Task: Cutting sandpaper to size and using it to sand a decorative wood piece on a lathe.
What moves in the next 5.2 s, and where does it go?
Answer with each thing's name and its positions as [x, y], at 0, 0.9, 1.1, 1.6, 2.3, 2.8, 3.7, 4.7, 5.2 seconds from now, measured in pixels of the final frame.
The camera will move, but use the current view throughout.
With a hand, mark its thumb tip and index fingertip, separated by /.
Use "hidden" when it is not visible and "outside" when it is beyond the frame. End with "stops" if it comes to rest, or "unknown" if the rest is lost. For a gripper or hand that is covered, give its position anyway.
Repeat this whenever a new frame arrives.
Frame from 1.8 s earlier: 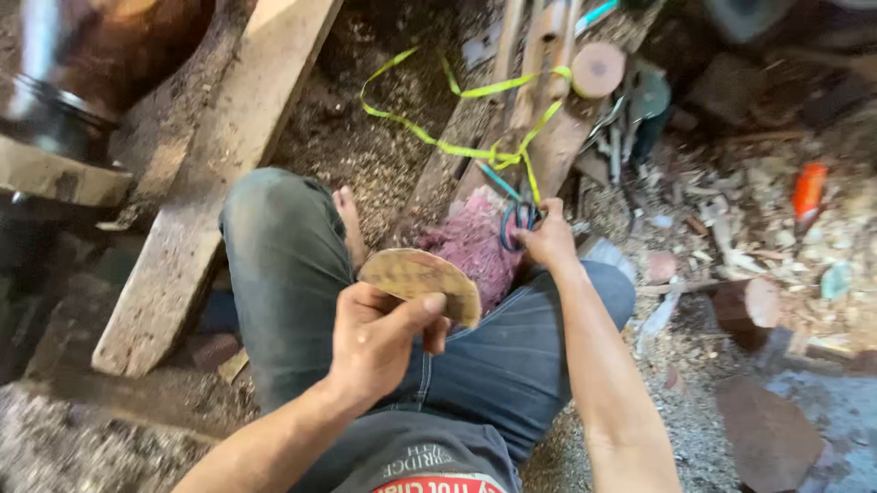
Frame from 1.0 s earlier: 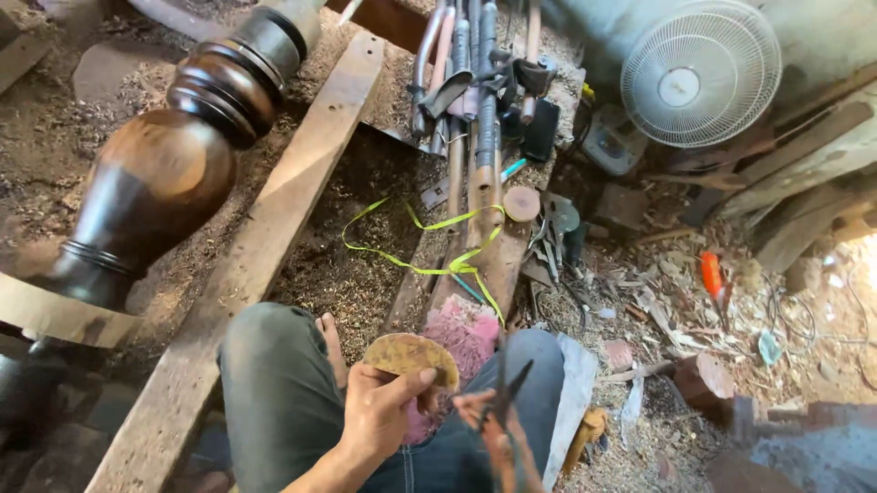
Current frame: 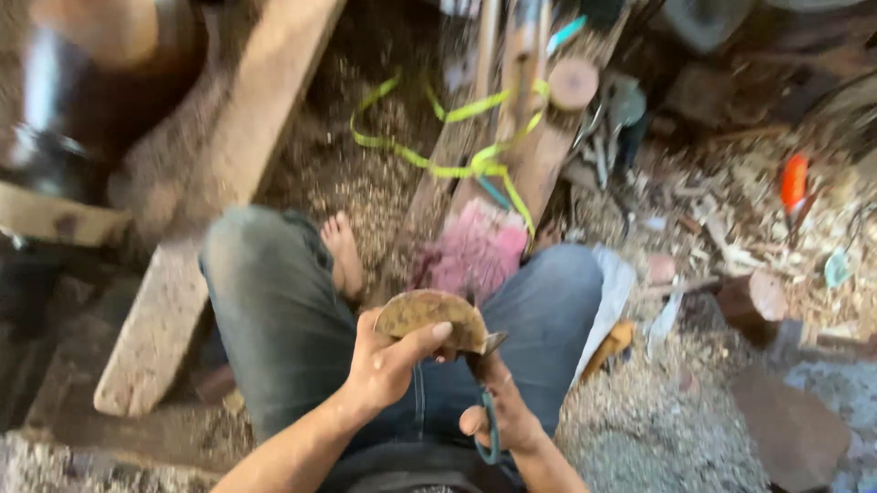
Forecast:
teal-handled scissors: [482, 377] [474, 359] [476, 356] [476, 351] [474, 348] [470, 342] [474, 340] stops
sandpaper piece with yellow backing: [433, 316] [416, 289] [418, 292] [415, 285] [412, 291] [413, 299] [417, 306] [419, 317] [418, 324]
left hand: [440, 326]/[455, 317] [425, 299]/[440, 287] [428, 302]/[444, 288] [423, 294]/[442, 288] [420, 300]/[434, 288] [426, 307]/[439, 294] [431, 311]/[440, 297] [431, 323]/[437, 313] [428, 330]/[434, 324]
right hand: [466, 432]/[452, 330] [468, 406]/[454, 319] [476, 406]/[458, 328] [473, 396]/[461, 328] [465, 382]/[458, 337] [462, 386]/[458, 335] [458, 376]/[467, 321] [467, 382]/[472, 332] [467, 387]/[468, 325]

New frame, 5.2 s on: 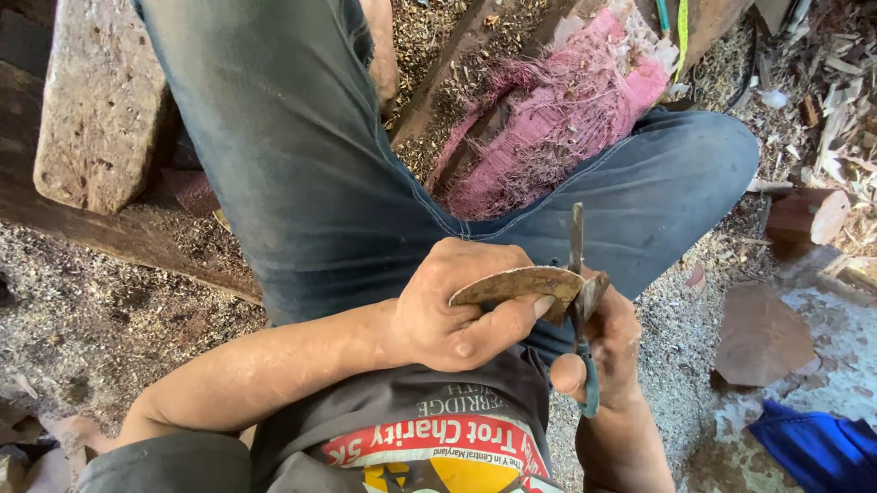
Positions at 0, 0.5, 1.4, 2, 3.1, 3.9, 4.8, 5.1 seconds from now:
teal-handled scissors: [580, 312] [598, 313] [669, 243] [559, 298] [552, 324] [549, 330] [541, 338] [551, 339]
sandpaper piece with yellow backing: [521, 286] [508, 287] [515, 245] [542, 267] [512, 286] [510, 305] [500, 310] [504, 324]
left hand: [537, 302]/[549, 295] [515, 302]/[534, 301] [515, 270]/[534, 248] [531, 288]/[548, 267] [517, 304]/[526, 308] [523, 327]/[530, 316] [511, 338]/[515, 322] [516, 349]/[518, 333]
right hand: [560, 384]/[559, 269] [574, 364]/[583, 312] [556, 278]/[615, 220] [522, 367]/[562, 253] [511, 425]/[541, 265] [496, 430]/[551, 274] [513, 404]/[556, 302] [514, 397]/[557, 280]

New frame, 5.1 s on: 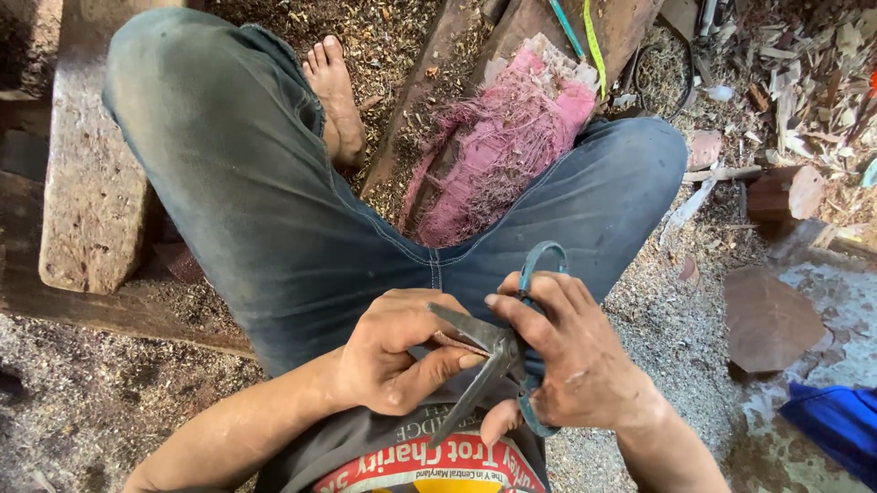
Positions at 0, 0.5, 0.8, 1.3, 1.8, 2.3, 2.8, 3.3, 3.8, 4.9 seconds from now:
teal-handled scissors: [507, 351] [511, 353] [514, 344] [579, 281] [590, 257] [609, 290] [610, 274] [612, 302] [605, 294] [602, 255]
sandpaper piece with yellow backing: [459, 342] [450, 344] [461, 332] [460, 290] [474, 282] [498, 270] [482, 320] [475, 298] [473, 291] [494, 281]
left hand: [473, 363]/[471, 349] [473, 367]/[466, 351] [472, 360]/[457, 349] [469, 299]/[473, 281] [439, 262]/[446, 294] [475, 308]/[488, 278] [466, 372]/[467, 331] [466, 323]/[459, 303] [464, 304]/[464, 264] [404, 250]/[457, 279]
right hand: [485, 409]/[502, 297] [501, 431]/[516, 313] [503, 440]/[498, 296] [495, 353]/[526, 265] [500, 308]/[540, 241] [521, 280]/[574, 253] [525, 329]/[565, 263] [502, 335]/[561, 281] [488, 326]/[552, 275] [513, 305]/[556, 250]

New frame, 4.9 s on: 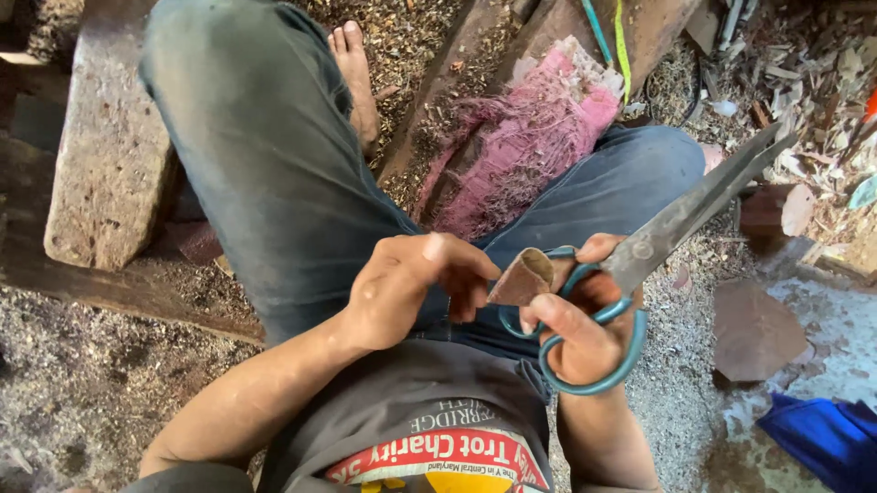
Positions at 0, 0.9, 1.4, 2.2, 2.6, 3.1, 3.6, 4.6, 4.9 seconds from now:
teal-handled scissors: [636, 256] [620, 271] [559, 300] [522, 321] [517, 329] [519, 327] [522, 337] [525, 325] [520, 323]
sandpaper piece with yellow backing: [522, 278] [493, 271] [477, 266] [486, 295] [481, 304] [477, 309] [487, 325] [494, 292] [494, 295]
left hand: [440, 242]/[489, 274] [495, 289]/[511, 278] [488, 284]/[499, 281] [495, 313]/[509, 303] [500, 322]/[506, 308] [490, 326]/[498, 308] [495, 340]/[503, 315] [498, 316]/[495, 316] [500, 319]/[502, 316]
right hand: [541, 302]/[587, 249] [521, 298]/[563, 266] [511, 373]/[564, 265] [491, 413]/[514, 276] [487, 405]/[521, 291] [491, 381]/[527, 296] [492, 404]/[525, 297] [552, 437]/[491, 291] [521, 415]/[491, 290]

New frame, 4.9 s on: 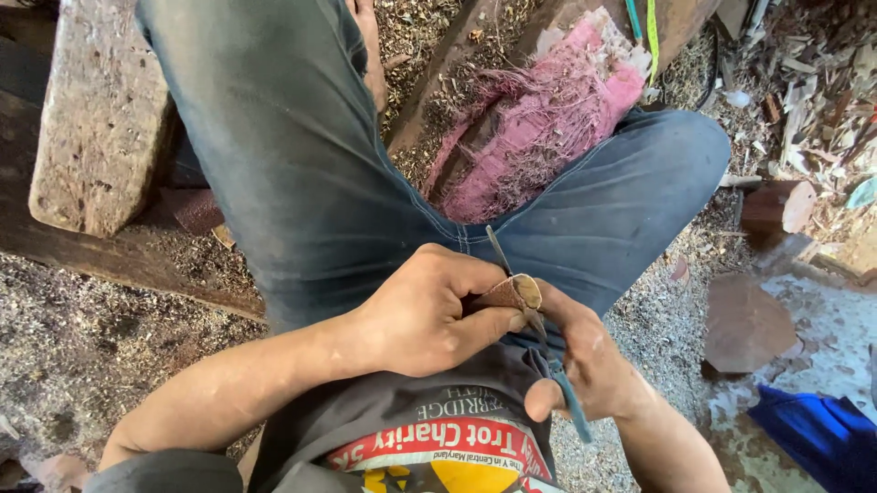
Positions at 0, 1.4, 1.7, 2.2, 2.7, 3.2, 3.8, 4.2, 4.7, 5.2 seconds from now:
teal-handled scissors: [534, 323] [532, 323] [530, 314] [524, 318] [524, 321] [537, 320] [638, 220] [646, 246] [618, 209] [667, 182]
sandpaper piece with yellow backing: [511, 293] [517, 298] [517, 307] [517, 307] [530, 319] [523, 327] [523, 298] [526, 272] [499, 253] [526, 248]
left hand: [516, 319]/[518, 316] [506, 312]/[524, 311] [504, 318]/[525, 309] [498, 319]/[524, 316] [506, 329]/[538, 318] [520, 339]/[522, 350] [511, 299]/[528, 317] [484, 296]/[539, 269] [489, 231]/[509, 240] [503, 252]/[524, 253]
right hand: [535, 420]/[503, 286] [505, 387]/[514, 296] [494, 379]/[523, 265] [486, 369]/[516, 267] [500, 341]/[518, 270] [499, 322]/[525, 273] [612, 276]/[602, 195] [537, 295]/[587, 233] [527, 268]/[570, 195] [586, 248]/[613, 165]

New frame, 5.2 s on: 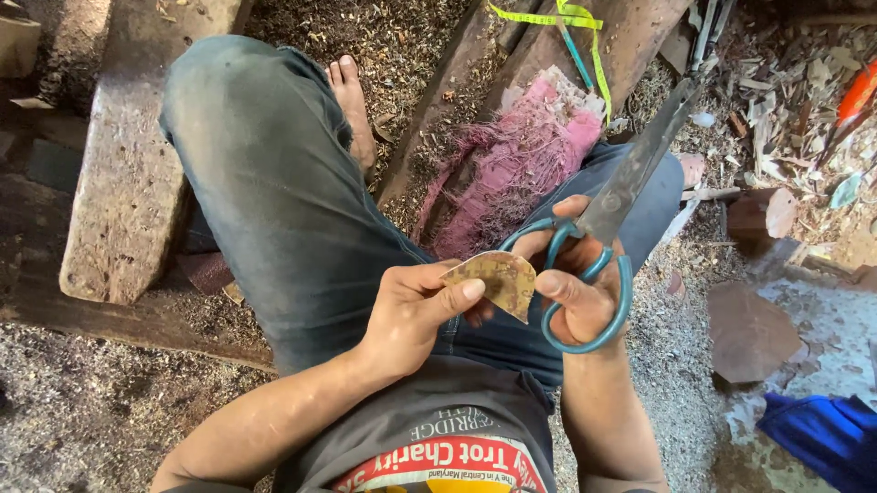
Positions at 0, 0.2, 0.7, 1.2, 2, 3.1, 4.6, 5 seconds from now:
teal-handled scissors: [604, 216] [625, 222] [619, 258] [608, 271] [514, 311] [502, 329] stops
sandpaper piece with yellow backing: [496, 281] [488, 272] [516, 316] [473, 279] [468, 288] [453, 314] [462, 315] [458, 323]
left hand: [476, 286]/[496, 284] [470, 279]/[484, 274] [472, 303]/[491, 304] [465, 285]/[453, 268] [467, 300]/[479, 286] [462, 325]/[470, 304] [469, 325]/[480, 309] [467, 333]/[477, 320]
right hand: [544, 278]/[561, 204] [551, 283]/[578, 213] [546, 303]/[572, 248] [516, 316]/[564, 249] [483, 410]/[496, 258] [471, 398]/[512, 293] [499, 420]/[496, 273] [473, 393]/[490, 274]

